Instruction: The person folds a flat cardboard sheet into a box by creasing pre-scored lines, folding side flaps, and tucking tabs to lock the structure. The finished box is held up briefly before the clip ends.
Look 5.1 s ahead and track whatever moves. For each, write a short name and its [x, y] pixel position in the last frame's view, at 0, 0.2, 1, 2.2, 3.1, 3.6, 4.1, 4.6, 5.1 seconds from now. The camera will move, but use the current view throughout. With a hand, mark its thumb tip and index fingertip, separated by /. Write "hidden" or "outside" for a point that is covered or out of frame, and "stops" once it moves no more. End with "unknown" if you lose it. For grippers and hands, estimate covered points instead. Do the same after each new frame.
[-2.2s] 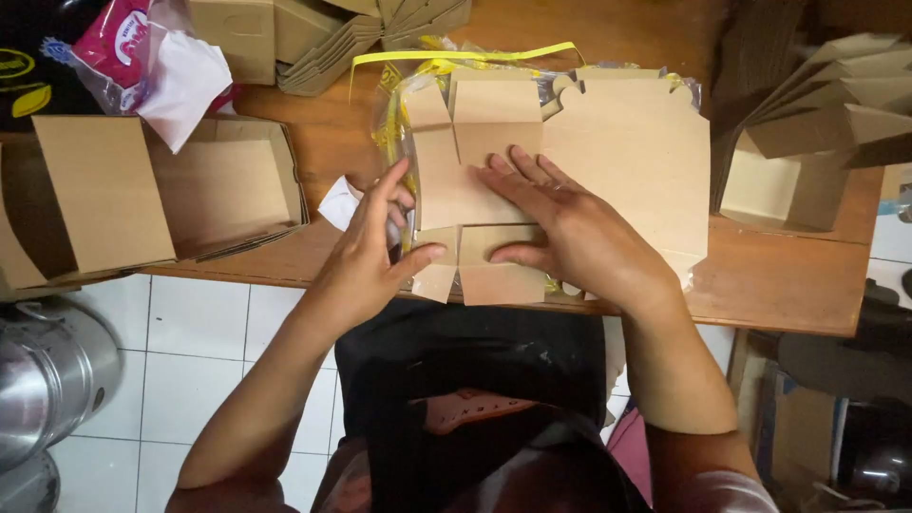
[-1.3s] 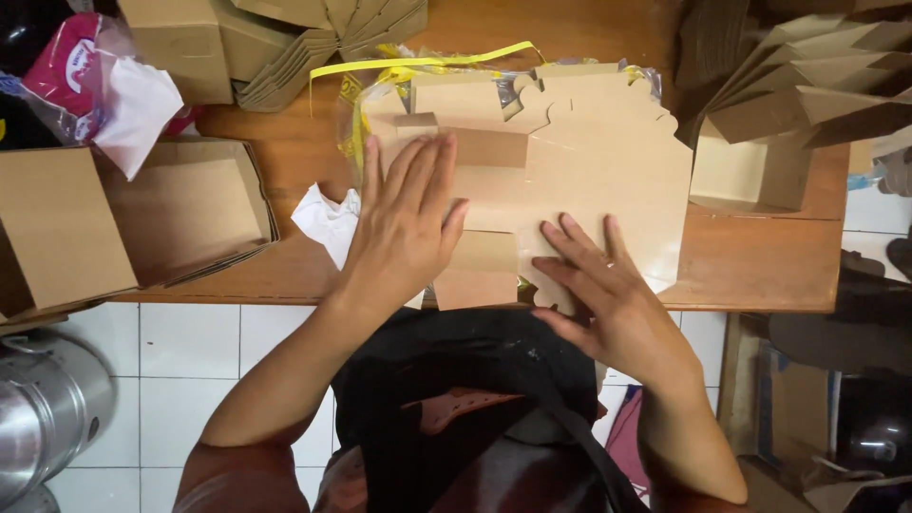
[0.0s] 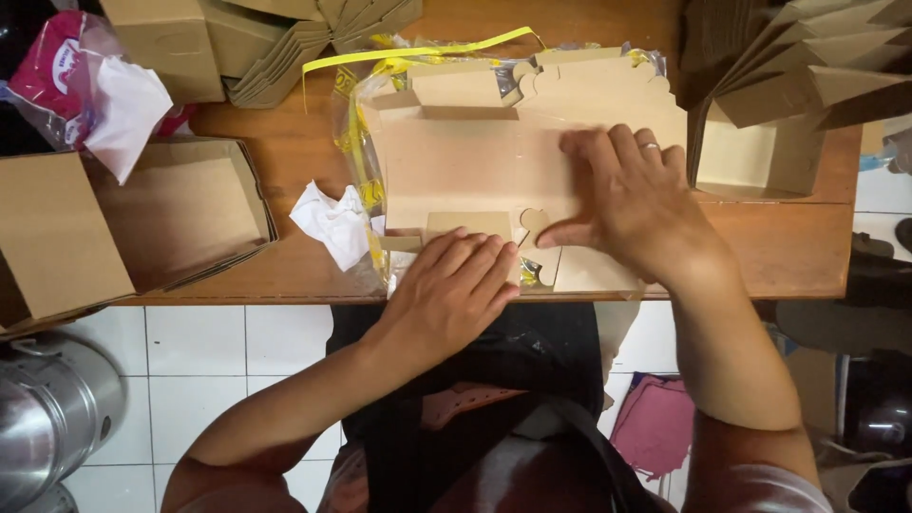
brown die-cut cardboard box blank: [524, 165] [526, 164] [524, 173] [521, 168] [536, 179] stops
left hand: [520, 284]/[513, 250] [520, 283]/[513, 248] [549, 248]/[527, 221] [549, 248]/[529, 220] [559, 235]/[547, 123] [563, 226]/[542, 133] stops
right hand: [539, 246]/[571, 148] [557, 244]/[588, 138] [545, 123]/[547, 62] [540, 115]/[526, 108] [544, 200]/[540, 124] [598, 129]/[626, 55] [595, 123]/[620, 74] [582, 84]/[615, 79] [613, 109]/[610, 105]

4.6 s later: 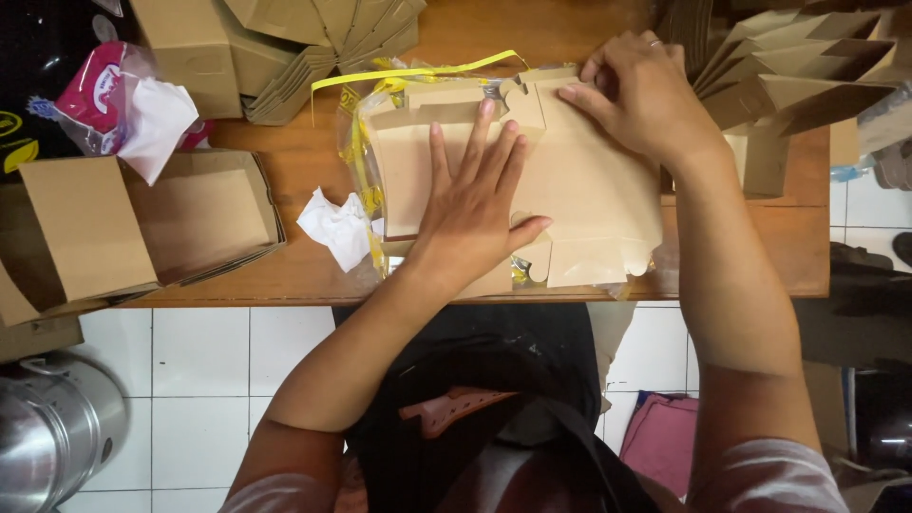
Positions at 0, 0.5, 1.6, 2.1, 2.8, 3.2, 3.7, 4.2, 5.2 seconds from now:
brown die-cut cardboard box blank: [523, 181] [527, 179] [522, 177] [516, 178] [517, 179] [514, 171] [511, 168] [511, 166] [512, 176]
left hand: [549, 222]/[523, 138] [551, 220]/[523, 135] [565, 219]/[547, 146] [553, 219]/[541, 153] [553, 245]/[564, 223] [554, 235]/[560, 195] [553, 231]/[561, 181] [576, 279]/[560, 231] [578, 276]/[546, 242]
right hand: [561, 92]/[591, 88] [590, 113]/[588, 110] [592, 169]/[607, 131] [561, 299]/[566, 221] [570, 246]/[577, 234] [563, 236]/[569, 208] [589, 226]/[599, 191] [573, 237]/[590, 175] [641, 142]/[639, 106]

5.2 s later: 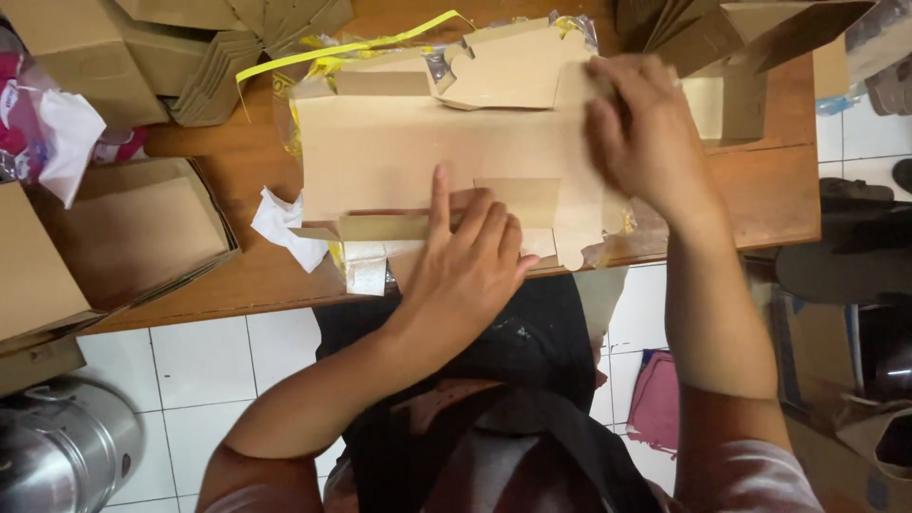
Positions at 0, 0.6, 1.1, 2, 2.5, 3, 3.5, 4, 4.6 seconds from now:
left hand: [543, 256]/[506, 224] [557, 251]/[520, 237] [557, 259]/[518, 227] [572, 213]/[552, 150] [536, 204]/[553, 153] [531, 194]/[551, 151] [533, 194]/[549, 152] [533, 192]/[550, 152] [550, 262]/[577, 228]
right hand: [598, 103]/[592, 63] [577, 96]/[559, 67] [574, 104]/[586, 112] [570, 166]/[596, 122] [558, 285]/[587, 238] [567, 250]/[568, 234] [562, 238]/[612, 188] [612, 258]/[653, 203] [541, 142]/[544, 132]

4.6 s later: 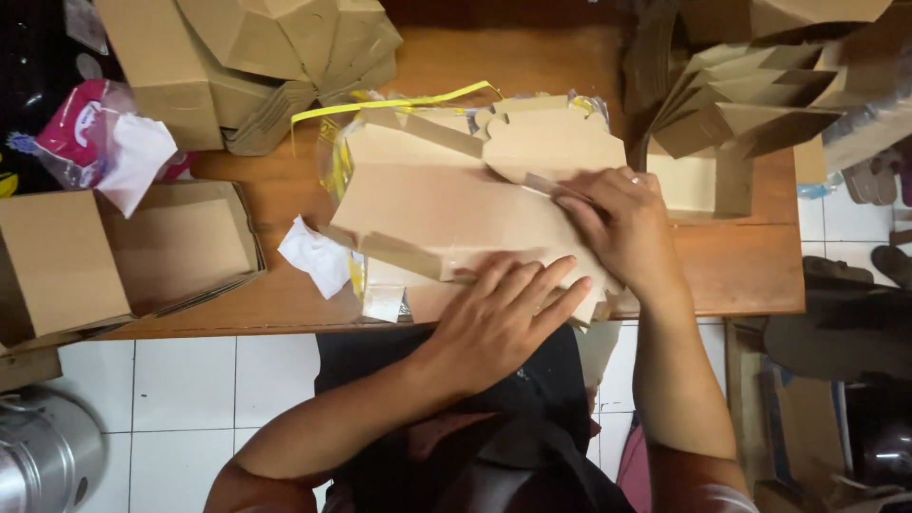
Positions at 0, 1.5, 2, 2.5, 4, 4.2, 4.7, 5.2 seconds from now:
brown die-cut cardboard box blank: [477, 211] [506, 179] [505, 163] [501, 170] [503, 203] [510, 209] [509, 191] [516, 218]
left hand: [561, 310]/[586, 281] [456, 275]/[472, 258] [480, 233]/[449, 194] [517, 299]/[517, 244] [402, 259]/[457, 211] [421, 251]/[468, 234] [417, 239]/[444, 228] [454, 303]/[475, 228]
right hand: [555, 201]/[558, 193] [572, 275]/[557, 252] [536, 237]/[562, 204] [525, 279]/[549, 237] [601, 310]/[579, 295] [628, 254]/[574, 221] [620, 274]/[569, 225] [605, 311]/[552, 227]

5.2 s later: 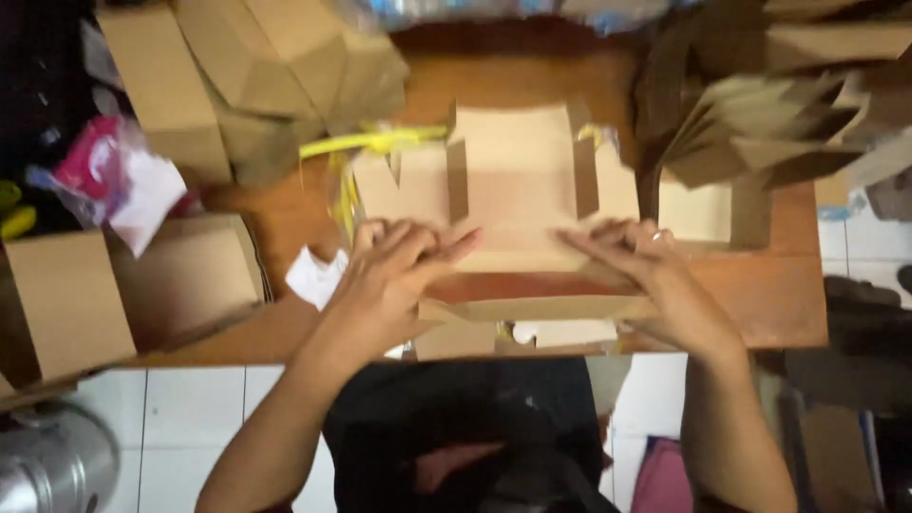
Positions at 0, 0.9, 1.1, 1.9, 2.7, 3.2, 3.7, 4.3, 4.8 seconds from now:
brown die-cut cardboard box blank: [524, 221] [528, 165] [521, 167] [521, 166] [509, 213] [509, 209] [512, 232] [513, 234] [529, 219]
left hand: [458, 310]/[481, 234] [451, 254]/[492, 186] [512, 266]/[517, 210] [470, 274]/[460, 228] [430, 248]/[417, 203] [365, 223]/[392, 182] [397, 236]/[449, 223] [416, 228]/[435, 230] [468, 256]/[454, 250]
right hand: [616, 318]/[563, 231] [572, 211]/[622, 215] [563, 207]/[643, 140] [586, 223]/[662, 135] [604, 264]/[598, 277] [627, 224]/[619, 198] [625, 247]/[562, 233] [588, 238]/[565, 225] [597, 254]/[613, 224]

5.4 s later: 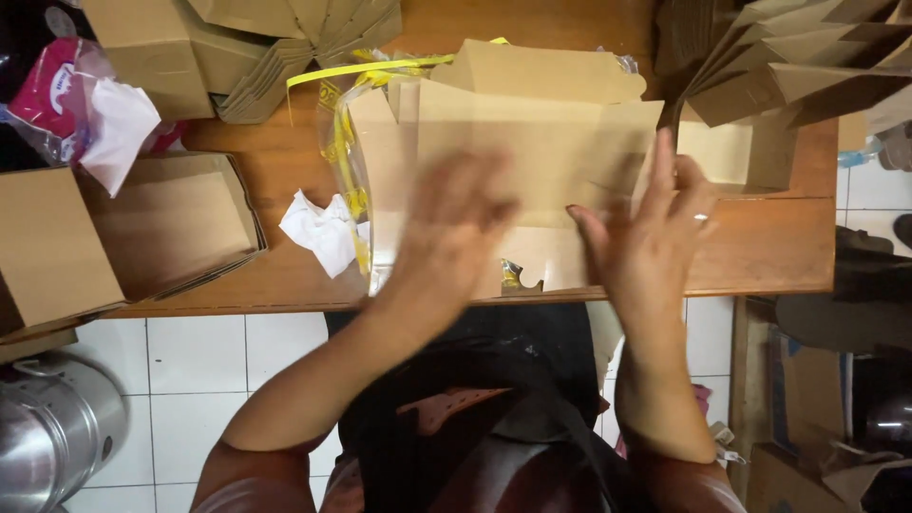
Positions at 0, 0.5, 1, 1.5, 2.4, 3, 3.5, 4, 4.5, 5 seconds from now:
brown die-cut cardboard box blank: [539, 145] [535, 140] [533, 139] [538, 135] [551, 133] [508, 190] [480, 133] [575, 119] [525, 126] [521, 109]
left hand: [511, 223]/[514, 198] [505, 257]/[513, 214] [483, 237]/[486, 213] [504, 217]/[484, 210] [490, 199]/[427, 120] [424, 167]/[334, 93] [374, 154]/[360, 132] [500, 264]/[494, 211] [458, 239]/[473, 231] [456, 229]/[462, 215]
right hand: [570, 211]/[669, 139] [560, 232]/[589, 188] [569, 241]/[563, 216] [555, 249]/[556, 218] [618, 189]/[682, 124] [651, 193]/[619, 203] [711, 172]/[707, 145] [552, 246]/[539, 230] [622, 223]/[587, 184] [567, 246]/[581, 210]

